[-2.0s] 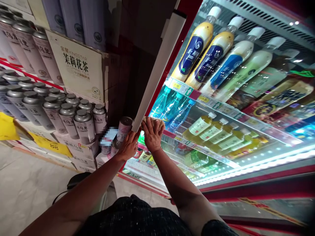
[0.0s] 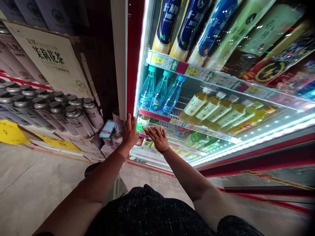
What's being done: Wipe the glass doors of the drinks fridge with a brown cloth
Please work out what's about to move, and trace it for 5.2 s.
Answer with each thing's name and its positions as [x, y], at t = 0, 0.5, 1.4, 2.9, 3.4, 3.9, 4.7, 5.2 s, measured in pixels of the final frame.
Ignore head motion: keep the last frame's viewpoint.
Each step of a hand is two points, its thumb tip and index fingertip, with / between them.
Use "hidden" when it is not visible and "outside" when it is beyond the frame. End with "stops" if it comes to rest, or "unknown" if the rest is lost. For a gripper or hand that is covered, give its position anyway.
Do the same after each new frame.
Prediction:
brown cloth: [157, 132] [160, 128] [179, 132] [204, 139] [209, 145] [219, 148] [241, 158] [236, 158]
left hand: [135, 131]/[135, 116] [137, 132]/[141, 117] [155, 133]/[157, 118] [173, 140]/[175, 125] [176, 142]/[184, 128] [177, 143]/[180, 128] [179, 144]/[180, 128] [179, 145]/[179, 128]
right hand: [154, 136]/[146, 130] [157, 133]/[150, 126] [175, 137]/[169, 131] [197, 143]/[194, 137] [203, 148]/[200, 142] [211, 150]/[210, 144] [230, 153]/[248, 151] [228, 152]/[246, 152]

